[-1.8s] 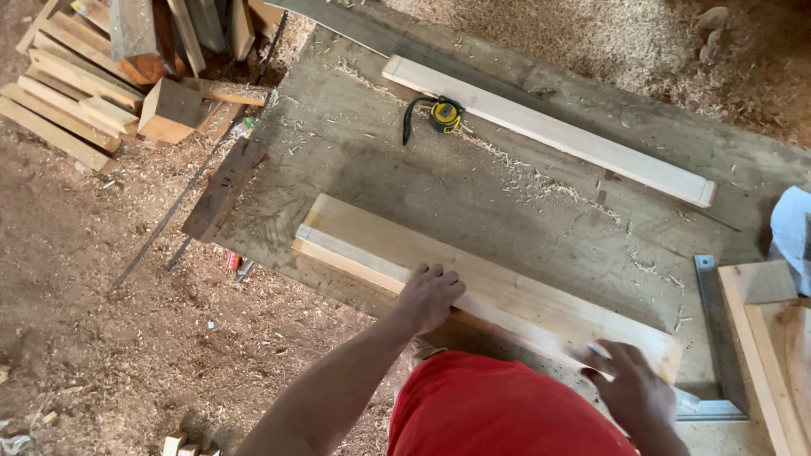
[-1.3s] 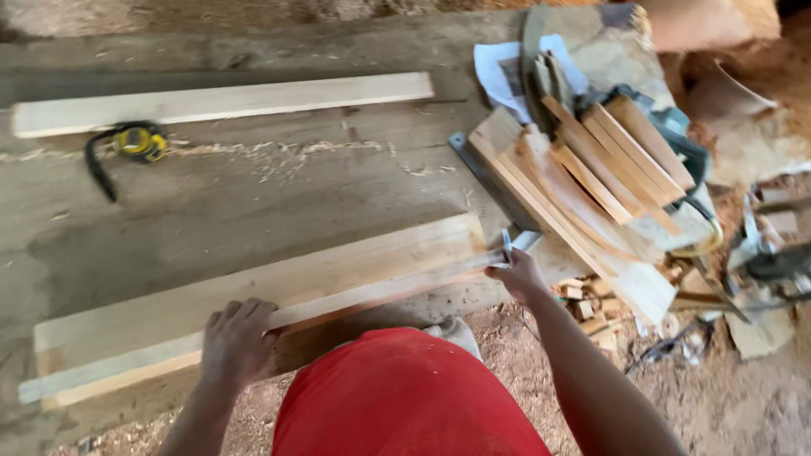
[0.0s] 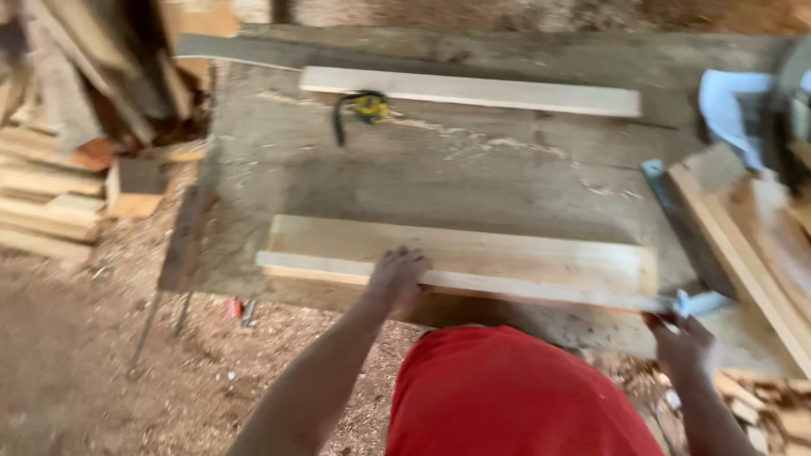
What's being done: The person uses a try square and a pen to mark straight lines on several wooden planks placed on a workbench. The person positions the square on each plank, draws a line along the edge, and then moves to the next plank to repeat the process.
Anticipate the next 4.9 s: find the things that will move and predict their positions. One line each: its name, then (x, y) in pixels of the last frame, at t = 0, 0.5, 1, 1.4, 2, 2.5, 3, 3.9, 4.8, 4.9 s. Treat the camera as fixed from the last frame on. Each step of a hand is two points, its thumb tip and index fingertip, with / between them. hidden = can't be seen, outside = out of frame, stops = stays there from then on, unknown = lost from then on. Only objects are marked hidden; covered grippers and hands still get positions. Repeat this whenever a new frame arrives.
narrow wooden plank with dark knot: (456, 282) (455, 286) (447, 284) (404, 281) (407, 281) (438, 288) (456, 286) (432, 302) (460, 318) (463, 319)
blue and clear ballpoint pen: (682, 308) (674, 308) (670, 306) (644, 301) (643, 300) (647, 304) (658, 310) (707, 368) (676, 338) (678, 339)
left hand: (427, 291)/(425, 270) (418, 298)/(421, 275) (408, 291)/(418, 270) (401, 297)/(403, 273) (397, 295)/(405, 271) (411, 296)/(409, 273) (420, 295)/(418, 272) (542, 319)/(538, 282) (543, 323)/(521, 305) (544, 323)/(522, 305)
right hand: (644, 313)/(655, 313) (636, 314)/(654, 317) (637, 316)/(649, 312) (620, 306)/(629, 305) (622, 303)/(631, 308) (625, 309)/(639, 309) (628, 315)/(644, 323) (673, 345)/(674, 342) (641, 322)/(646, 313) (639, 320)/(645, 313)

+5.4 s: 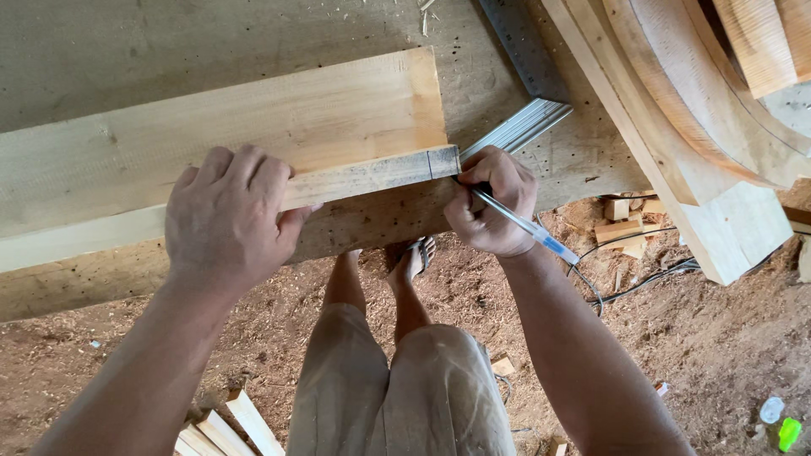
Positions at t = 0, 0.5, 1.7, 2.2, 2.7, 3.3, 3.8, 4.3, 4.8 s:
narrow wooden plank with dark knot: (101, 236) (108, 237) (103, 246) (103, 245) (107, 242) (98, 247) (29, 236) outside outside
blue and clear ballpoint pen: (520, 224) (521, 222) (496, 234) (492, 234) (492, 235) (494, 235) (478, 304) (289, 396) outside
left hand: (311, 212)/(271, 183) (308, 213)/(273, 183) (314, 213)/(274, 186) (313, 211)/(273, 185) (313, 211)/(274, 183) (309, 215)/(271, 186) (291, 201)/(257, 158) (77, 267)/outside outside
right hand: (468, 188)/(477, 180) (467, 188)/(478, 179) (446, 194)/(456, 192) (444, 193)/(454, 194) (446, 195)/(456, 195) (445, 195)/(457, 195) (430, 259)/(437, 261) (237, 323)/(234, 319) outside

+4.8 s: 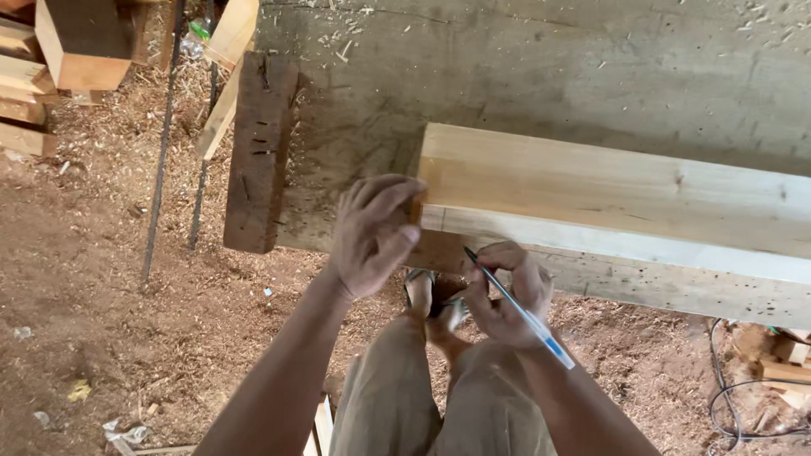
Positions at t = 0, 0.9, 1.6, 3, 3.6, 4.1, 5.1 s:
blue and clear ballpoint pen: (521, 309) (478, 301) (473, 294) (458, 292) stops
left hand: (411, 231)/(415, 184) (404, 233)/(408, 184) (392, 230)/(408, 184) (404, 229)/(406, 184) stops
right hand: (481, 268)/(487, 259) (451, 247)/(461, 248) (446, 243)/(457, 242) (426, 244)/(436, 242) stops

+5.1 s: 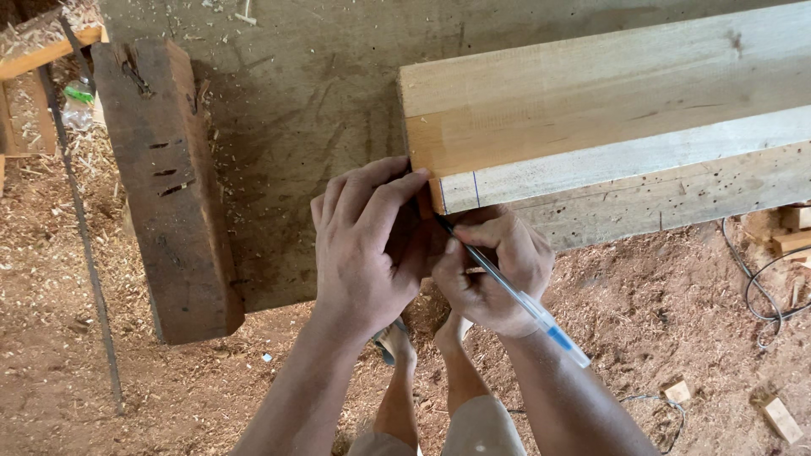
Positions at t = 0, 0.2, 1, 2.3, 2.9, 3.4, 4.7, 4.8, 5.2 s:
narrow wooden plank with dark knot: (779, 129) (779, 129) outside outside outside stops
wide wooden plank: (758, 63) (758, 63) (758, 63) (758, 63) (760, 119) outside (757, 150) stops
blue and clear ballpoint pen: (516, 293) (541, 312) hidden outside outside outside (799, 254) (798, 251) outside
left hand: (424, 229)/(421, 175) (425, 227)/(422, 173) (545, 225)/(543, 177) outside (704, 207)/(738, 102) (779, 236)/(801, 132) (742, 251)/(788, 185) (734, 254)/(770, 189) (741, 253)/(807, 183)
right hand: (459, 241)/(471, 237) (475, 258)/(486, 256) (617, 396)/(612, 392) outside/(810, 284) outside (810, 248)/(787, 257) (785, 264)/(767, 268) (786, 262)/(767, 269) outside

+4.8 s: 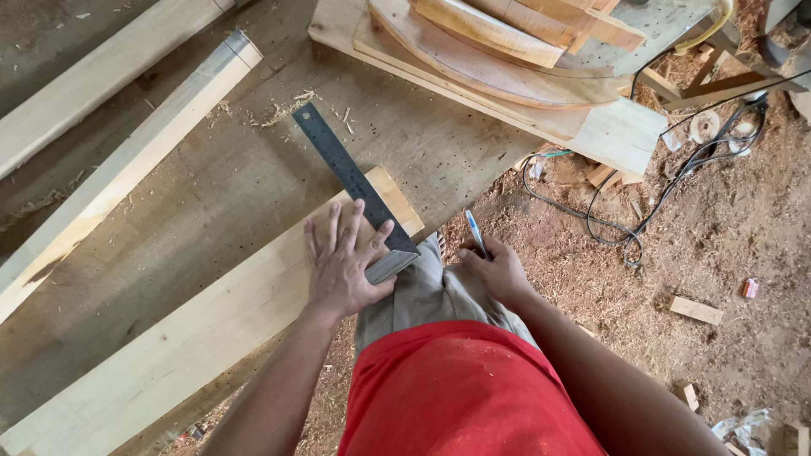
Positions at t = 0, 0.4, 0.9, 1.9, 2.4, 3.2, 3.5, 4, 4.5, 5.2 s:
metal try square: (367, 196) (368, 196) (361, 191) (370, 186) (384, 185) (389, 182) (389, 180) (388, 182) (384, 180) (381, 184)
blue and clear ballpoint pen: (475, 233) (472, 192) (412, 191) (481, 252) (488, 260) (478, 226) (474, 225) (447, 207) (443, 200) (439, 213)
left hand: (393, 290)/(390, 227) (395, 287)/(393, 221) (389, 283)/(392, 220) (395, 282)/(394, 220) (414, 278)/(405, 216) (407, 277)/(408, 215) stops
right hand: (462, 253)/(465, 257) (455, 205)/(447, 214) (402, 194)/(396, 181) (467, 255)/(459, 242) (475, 263)/(468, 248) (463, 227)/(458, 215) (459, 227)/(454, 215) (437, 211)/(429, 195) (432, 203)/(425, 188) (421, 214)/(416, 203)

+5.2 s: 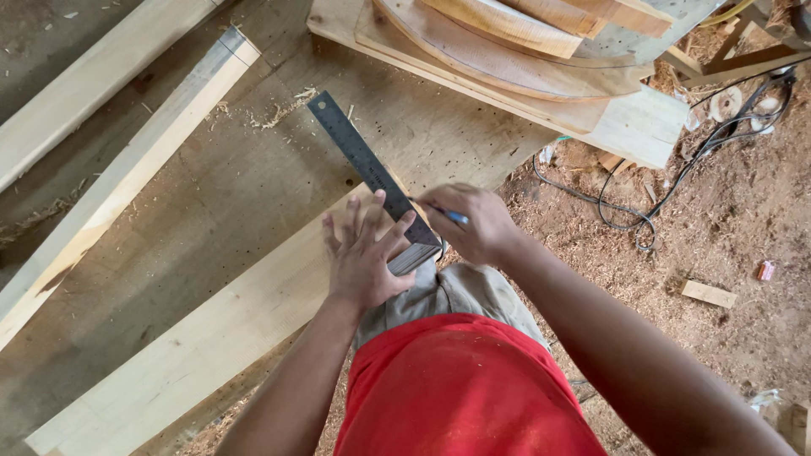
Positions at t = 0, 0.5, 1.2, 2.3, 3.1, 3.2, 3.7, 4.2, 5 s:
wide wooden plank: (226, 334) (226, 334) (226, 315) (210, 410) (229, 390) stops
metal try square: (387, 186) (385, 197) (192, 379) outside outside outside outside outside (170, 431)
blue and clear ballpoint pen: (446, 213) (507, 244) (230, 272) (156, 357) (111, 439) (108, 436) (165, 454) (227, 447) (124, 398)
left hand: (413, 279)/(412, 214) (400, 276)/(389, 245) (244, 444)/(239, 427) outside outside outside outside outside (232, 453)/(234, 437)
right hand: (427, 214)/(422, 203) (487, 240)/(477, 239) (264, 317)/(207, 251) (177, 381)/(177, 366) (130, 445)/(102, 455) (130, 441)/(101, 453) (178, 452)/outside (235, 451)/outside (141, 419)/(152, 400)

